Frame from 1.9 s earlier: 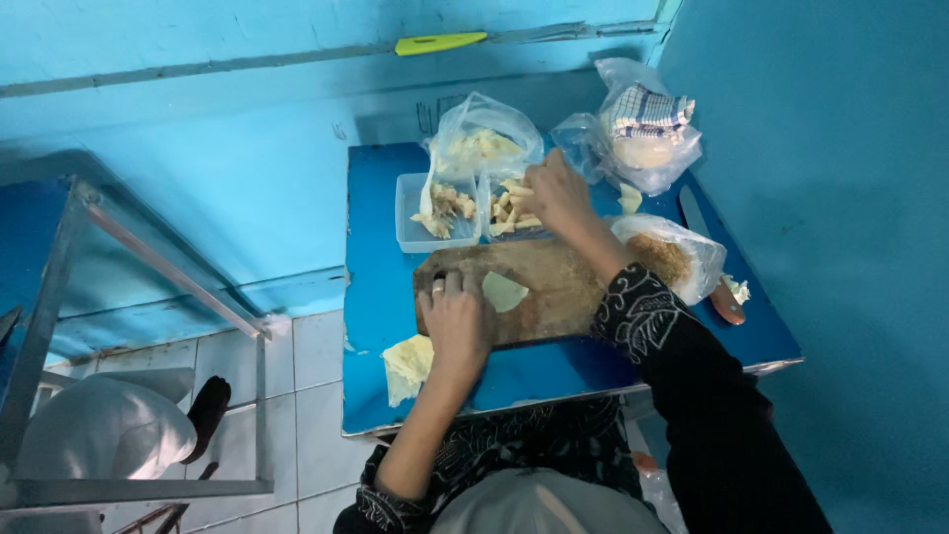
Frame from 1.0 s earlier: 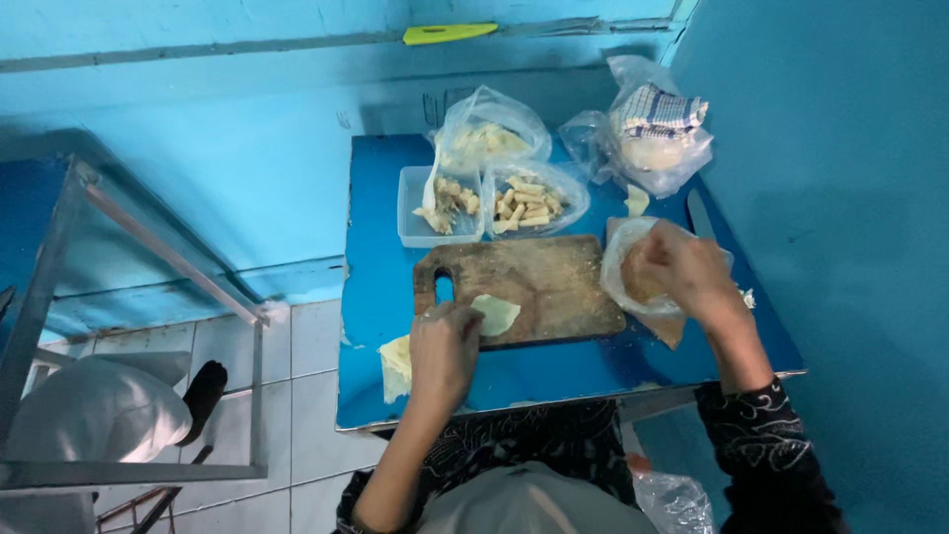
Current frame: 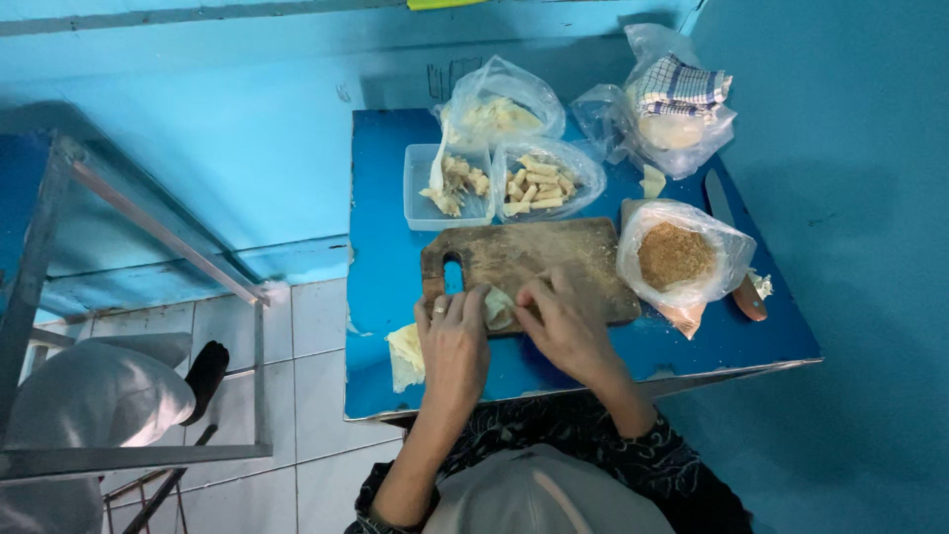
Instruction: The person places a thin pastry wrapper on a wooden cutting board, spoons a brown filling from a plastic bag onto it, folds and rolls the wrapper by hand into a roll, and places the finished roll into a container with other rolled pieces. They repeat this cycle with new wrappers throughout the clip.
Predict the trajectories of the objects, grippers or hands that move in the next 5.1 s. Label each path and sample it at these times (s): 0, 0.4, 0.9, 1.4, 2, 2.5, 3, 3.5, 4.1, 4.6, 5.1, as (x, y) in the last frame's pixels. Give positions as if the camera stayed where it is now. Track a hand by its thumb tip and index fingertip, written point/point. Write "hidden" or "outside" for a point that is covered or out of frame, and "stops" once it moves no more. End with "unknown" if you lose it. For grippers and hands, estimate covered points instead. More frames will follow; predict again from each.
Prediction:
thin pale pastry wrapper: (498, 307) (491, 304) (491, 303) (486, 297) (486, 298) (483, 302) (483, 303) (482, 300) (481, 288) (542, 150) hidden
stack of pale yellow pastry wrappers: (405, 356) (405, 356) (405, 356) (405, 356) (405, 356) (405, 356) (405, 356) (405, 356) (426, 347) (444, 349) (471, 315)
left hand: (474, 317)/(482, 287) (484, 316)/(478, 304) (475, 332)/(476, 318) (476, 315)/(475, 304) (475, 318)/(472, 312) (479, 310)/(476, 295) (480, 307)/(474, 300) (467, 294)/(456, 267) (411, 344)/(383, 323) (429, 346)/(421, 334) (435, 335)/(415, 298)
right hand: (518, 311)/(523, 293) (509, 305)/(511, 294) (505, 341)/(504, 312) (504, 321)/(501, 309) (501, 316)/(500, 301) (489, 304)/(494, 290) (494, 305)/(496, 294) (491, 297)/(501, 289) (487, 297)/(493, 280) (560, 163)/(549, 142) (488, 306)/(477, 267)

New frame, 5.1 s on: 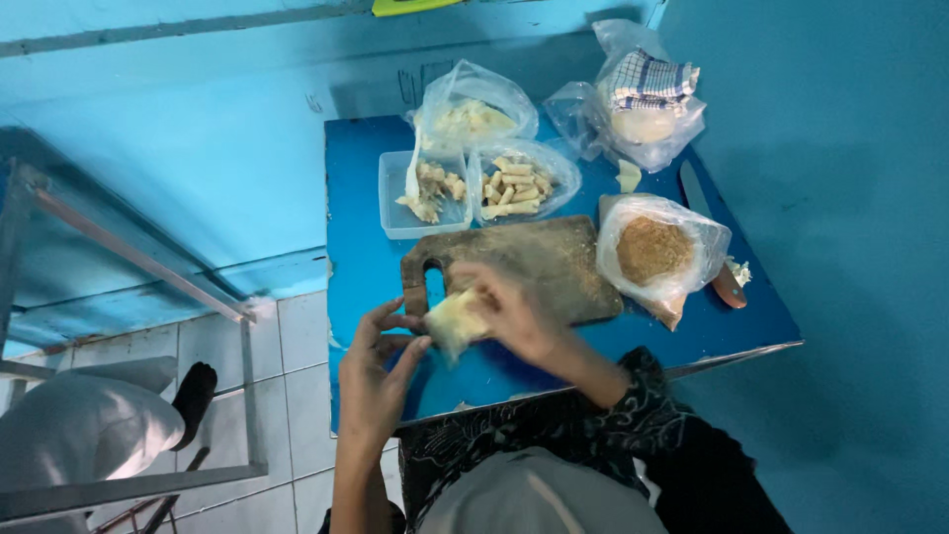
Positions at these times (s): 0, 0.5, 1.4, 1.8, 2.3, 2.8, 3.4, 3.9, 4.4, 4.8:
stack of pale yellow pastry wrappers: (455, 322) (496, 311) (512, 298) (489, 290) (496, 322) (490, 303) (477, 302) (434, 326) (479, 310) (423, 326)
torn pastry wrapper scrap: hidden (479, 348) (435, 349) hidden hidden hidden hidden hidden hidden hidden
thin pale pastry wrapper: hidden hidden hidden hidden hidden hidden (504, 288) (486, 273) stops
left hand: (422, 343)/(400, 307) (460, 314)/(466, 293) (439, 350)/(431, 314) (487, 322)/(477, 302) (471, 319)/(485, 321) (487, 320)/(484, 316) (457, 317)/(472, 318) (410, 323)/(411, 317) (463, 327)/(463, 324) (388, 326)/(383, 327)
right hand: (474, 310)/(461, 272) (508, 285)/(495, 245) (531, 292)/(519, 284) (513, 296)/(516, 265) (520, 316)/(512, 299) (505, 324)/(506, 301) (530, 288)/(521, 281) (498, 305)/(489, 285) (518, 293)/(508, 293) (531, 282)/(526, 269)

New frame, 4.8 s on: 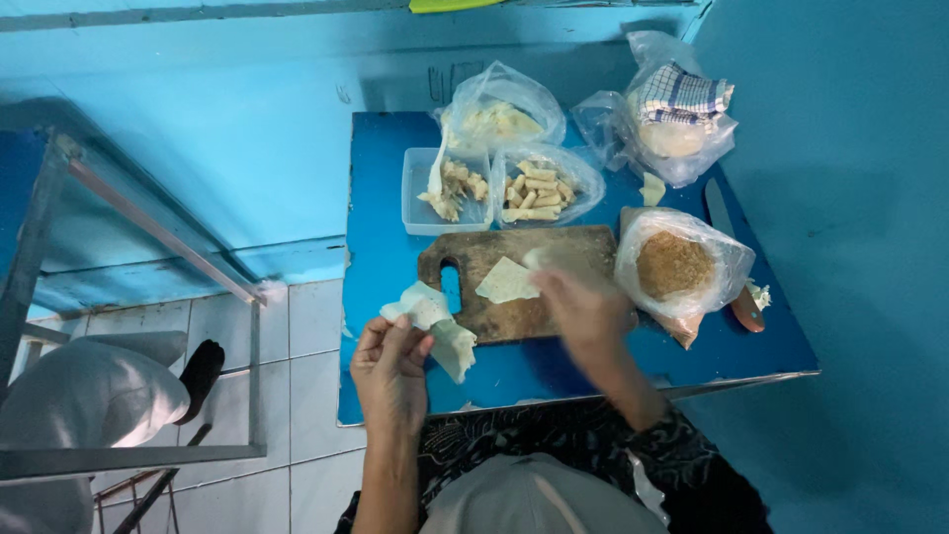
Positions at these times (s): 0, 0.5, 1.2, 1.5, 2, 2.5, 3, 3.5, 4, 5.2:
thin pale pastry wrapper: (538, 261) (512, 279) stops
thin pale pastry wrapper: hidden hidden (508, 316) (513, 305) (515, 308) (527, 308) stops
left hand: (399, 321)/(394, 321) (430, 319)/(428, 316) (491, 316)/(467, 310) (497, 312)/(480, 283) (495, 312)/(499, 296) (512, 328)/(507, 312) (515, 326)/(511, 307) (517, 329)/(512, 302) (512, 332)/(512, 304) (489, 323)/(501, 290)
right hand: (544, 288)/(541, 275) (495, 324)/(499, 284) (524, 320)/(523, 285) (525, 310)/(525, 276) (523, 310)/(521, 274) (555, 263)/(526, 220) (496, 210)/(498, 205) (557, 264)/(501, 257) (542, 281)/(503, 244) (638, 279)/(647, 241)

